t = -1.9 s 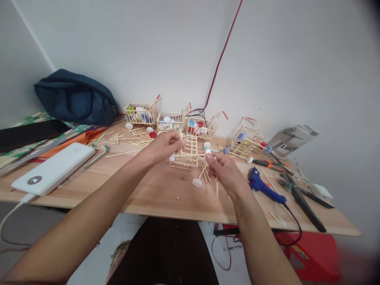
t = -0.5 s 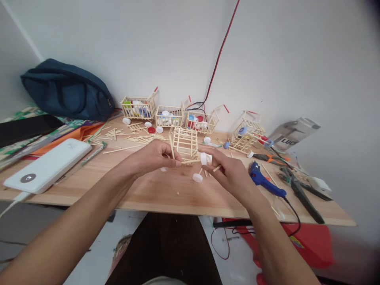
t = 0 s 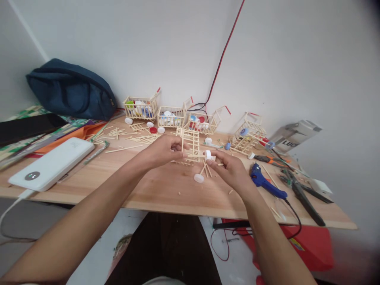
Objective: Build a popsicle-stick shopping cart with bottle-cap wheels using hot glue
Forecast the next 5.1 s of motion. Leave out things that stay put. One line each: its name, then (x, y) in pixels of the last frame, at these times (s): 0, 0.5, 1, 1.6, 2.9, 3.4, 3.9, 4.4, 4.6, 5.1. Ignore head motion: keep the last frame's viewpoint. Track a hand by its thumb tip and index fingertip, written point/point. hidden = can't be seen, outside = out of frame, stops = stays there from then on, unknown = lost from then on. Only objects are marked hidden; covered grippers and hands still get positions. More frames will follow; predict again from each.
stick axle with two white bottle-cap wheels: (193, 156) (189, 150) (188, 150) (187, 149) stops
bent wooden stick: (218, 165) (211, 164) (211, 161) hidden hidden hidden hidden hidden hidden hidden
left hand: (188, 158)/(186, 157) (180, 140)/(182, 139) (180, 144)/(179, 142) (180, 142)/(177, 144) (179, 143)/(175, 144) (177, 144)/(174, 144) (177, 143)/(174, 144) (173, 135)/(174, 133) (176, 131)/(177, 133) (180, 133)/(178, 134)
right hand: (208, 162)/(204, 156) (202, 159)/(201, 155) (202, 158)/(200, 153) (201, 153)/(200, 149) (200, 152)/(199, 150) (200, 151)/(199, 153) stops

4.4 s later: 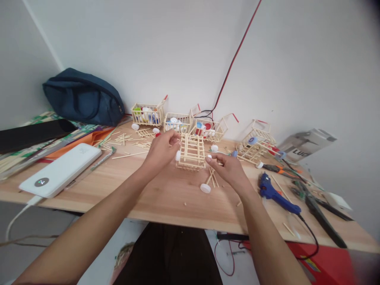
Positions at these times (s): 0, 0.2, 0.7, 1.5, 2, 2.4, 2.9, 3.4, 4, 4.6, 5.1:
left hand: (180, 143)/(181, 141) (183, 139)/(184, 141) (187, 141)/(185, 141) (186, 140)/(185, 141) (186, 140)/(186, 140) (186, 139)/(184, 140) (186, 137)/(181, 139) (181, 154)/(176, 144) (181, 158)/(180, 153) (182, 159)/(180, 152) (186, 159)/(181, 152)
right hand: (208, 158)/(208, 163) (208, 158)/(208, 164) (208, 157)/(207, 161) (207, 157)/(209, 163) (209, 156)/(207, 159) (208, 154)/(207, 158) (206, 160)/(206, 156) (205, 161)/(206, 157) (205, 161)/(207, 158) (222, 160)/(219, 157) (249, 155)/(257, 160)

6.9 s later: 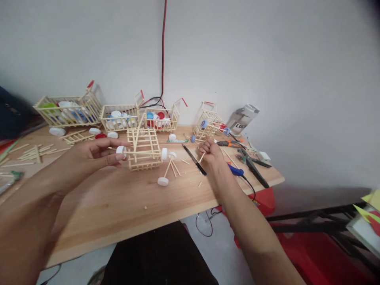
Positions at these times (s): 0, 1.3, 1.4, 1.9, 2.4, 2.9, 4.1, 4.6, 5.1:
stick axle with two white bottle-cap wheels: (143, 153) (140, 193) (139, 201) (140, 199) (140, 196) (140, 197) (140, 201) (141, 199) (124, 202)
bent wooden stick: (137, 134) (129, 174) (128, 182) (128, 182) (128, 181) (129, 182) (128, 182) (121, 182) (107, 190)
bent wooden stick: (202, 158) (197, 191) (199, 186) (208, 171) (213, 161) (207, 205) (188, 220) (189, 214) (163, 215)
left hand: (125, 155)/(127, 144) (117, 206)/(122, 190) (119, 213)/(123, 196) (123, 213)/(123, 199) (123, 211)/(121, 196) (127, 211)/(124, 196) (130, 194)/(129, 195) (124, 195)/(123, 195) (104, 203)/(107, 203)
right hand: (204, 136)/(210, 143) (177, 162)/(172, 164) (168, 170)/(163, 172) (179, 179)/(172, 179) (212, 134)/(217, 136) (189, 173)/(186, 174) (188, 181)/(175, 194) (176, 183)/(177, 191) (163, 205)/(164, 198)

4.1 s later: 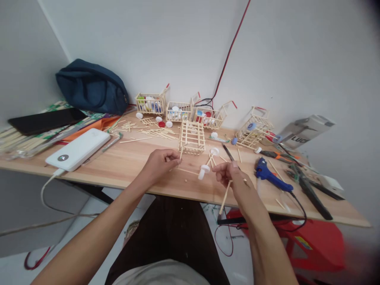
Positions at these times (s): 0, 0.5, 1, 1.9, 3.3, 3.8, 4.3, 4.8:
stick axle with two white bottle-cap wheels: (186, 170) (189, 167) (180, 164) (183, 165) (180, 172) (184, 167) (180, 163) (176, 161)
bent wooden stick: (181, 154) (179, 151) (171, 152) (187, 177) (172, 190) (176, 182) (170, 179) (169, 175)
bent wooden stick: (226, 195) (227, 191) (205, 183) (204, 180) (190, 186) (191, 182) (183, 178) (175, 175)
left hand: (181, 162)/(179, 164) (180, 159)/(177, 161) (169, 159)/(169, 161) (179, 166)/(179, 167) (172, 180)/(168, 183) (178, 175)/(177, 179) (176, 170)/(173, 174) (178, 168)/(170, 169)
right hand: (234, 161)/(215, 173) (221, 162)/(217, 172) (208, 174)/(206, 173) (209, 174)/(193, 164) (196, 201)/(187, 187) (196, 201)/(186, 185) (188, 197)/(177, 182) (179, 188)/(170, 179)

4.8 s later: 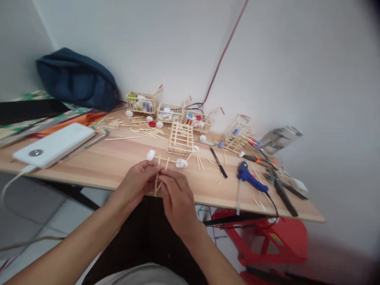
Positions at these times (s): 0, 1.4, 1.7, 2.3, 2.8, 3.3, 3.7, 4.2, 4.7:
stick axle with two white bottle-cap wheels: (165, 160) (165, 157) (163, 156) (162, 154) (162, 153) (157, 155) (159, 155) (156, 154) (159, 152)
bent wooden stick: (157, 174) (158, 171) (154, 171) (154, 169) (154, 168) (151, 169) (152, 171) (145, 168) (146, 167)
bent wooden stick: (163, 174) (163, 172) (160, 171) (159, 168) (160, 168) (157, 167) (159, 167) (157, 173) (163, 170)
left hand: (167, 167)/(159, 168) (165, 169)/(161, 165) (160, 167)/(158, 163) (162, 165)/(157, 162) (162, 163)/(157, 162) (160, 164)/(152, 161) (161, 165)/(154, 163) (154, 160)/(150, 161) (154, 161)/(150, 162)
right hand: (166, 186)/(158, 178) (194, 168)/(188, 162) (215, 158)/(211, 154) (239, 149)/(238, 147) (180, 166)/(177, 171) (161, 165)/(161, 167) (160, 162)/(160, 166) (159, 164)/(160, 172) (164, 160)/(162, 166)

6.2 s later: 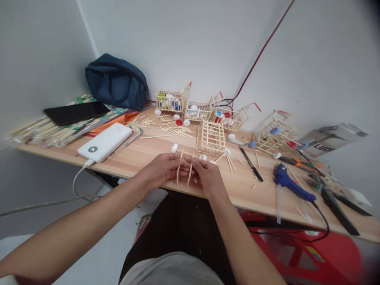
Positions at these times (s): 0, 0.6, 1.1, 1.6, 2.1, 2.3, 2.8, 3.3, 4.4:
stick axle with two white bottle-cap wheels: (189, 154) (184, 158) (187, 159) (187, 159) (191, 158) (193, 158) (196, 157) (198, 156) (187, 156)
bent wooden stick: (179, 168) (177, 173) (178, 176) (178, 176) (181, 175) (183, 175) (185, 175) (189, 175) (178, 172)
bent wooden stick: (190, 170) (188, 173) (188, 175) (192, 174) (197, 173) (198, 174) (203, 173) (204, 171) (194, 171)
left hand: (186, 162)/(191, 161) (175, 167)/(177, 166) (183, 158)/(185, 156) (185, 159)/(183, 163) (189, 157)/(187, 161) (191, 155)/(189, 162) (194, 158)/(191, 162) (196, 156)/(195, 163) (184, 156)/(185, 160)
right hand: (191, 159)/(186, 163) (187, 161)/(186, 168) (188, 164)/(187, 171) (189, 163)/(192, 175) (195, 162)/(189, 170) (196, 163)/(190, 170) (199, 165)/(193, 170) (200, 164)/(194, 171) (197, 178)/(193, 180)

